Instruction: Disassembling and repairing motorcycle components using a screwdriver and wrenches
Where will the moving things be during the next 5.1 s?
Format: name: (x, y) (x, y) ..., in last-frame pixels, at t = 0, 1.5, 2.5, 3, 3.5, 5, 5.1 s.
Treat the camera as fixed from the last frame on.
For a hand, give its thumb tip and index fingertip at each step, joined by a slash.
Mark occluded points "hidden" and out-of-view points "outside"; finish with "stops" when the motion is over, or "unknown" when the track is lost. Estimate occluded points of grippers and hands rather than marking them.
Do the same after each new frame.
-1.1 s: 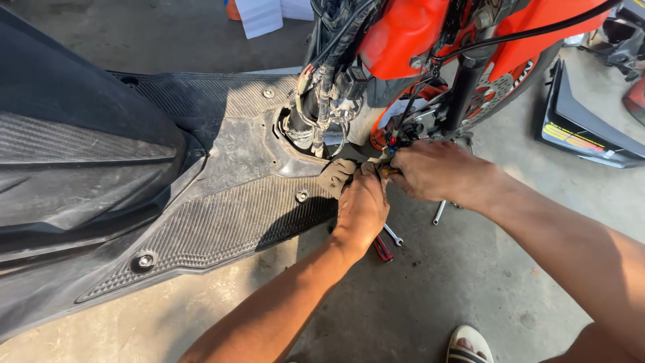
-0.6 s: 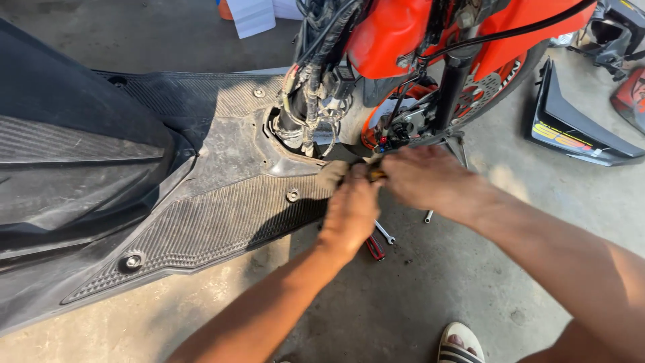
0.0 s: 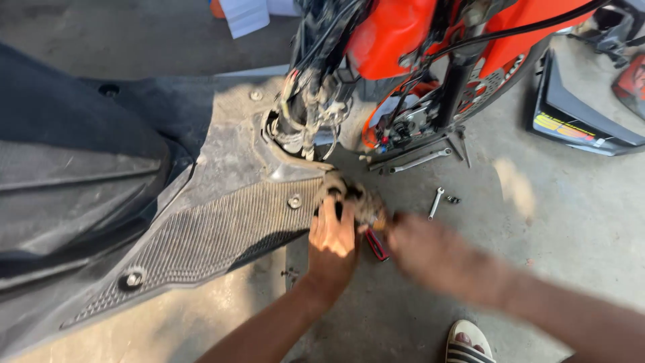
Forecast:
dirty brown rag: (348, 200) (320, 155) (400, 192) (396, 206) (357, 245) (347, 237) (355, 221)
amber-handled screwdriver: (383, 226) (396, 219) (414, 242) (400, 270) (388, 295) (372, 253) (406, 229)
left hand: (362, 222)/(349, 200) (320, 151)/(325, 140) (406, 217)/(419, 204) (374, 183)/(392, 199) (340, 231)/(352, 236) (335, 225)/(338, 230) (347, 218)/(359, 229)
right hand: (396, 243)/(392, 224) (411, 231)/(402, 213) (432, 219)/(406, 180) (404, 218)/(409, 173) (348, 255)/(356, 228) (347, 229)/(348, 221) (356, 208)/(358, 205)

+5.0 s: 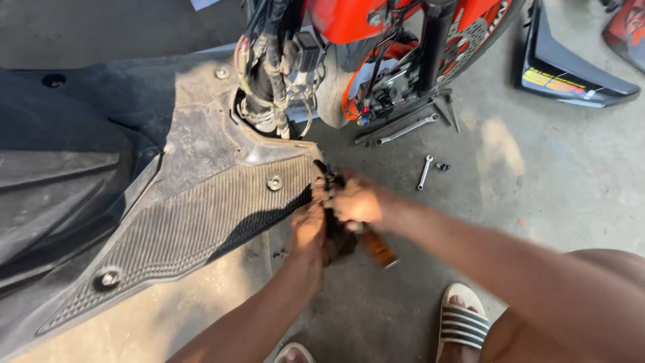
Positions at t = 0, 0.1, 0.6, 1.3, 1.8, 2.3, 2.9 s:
dirty brown rag: (335, 220) (343, 202) (325, 165) (320, 172) (320, 158) (321, 159) (331, 166)
amber-handled screwdriver: (363, 234) (397, 207) (375, 117) (365, 108) (368, 100) (380, 111) (375, 104)
left hand: (321, 208)/(325, 213) (333, 200)/(347, 211) (324, 159)/(338, 148) (335, 160)/(336, 144) (329, 172)/(336, 158) (320, 159)/(336, 149) (327, 167)/(346, 158)
right hand: (334, 212)/(335, 202) (344, 188)/(346, 186) (333, 155)/(324, 160) (328, 154)/(333, 161) (331, 149)/(340, 153) (341, 148)/(325, 150) (344, 153)/(335, 158)

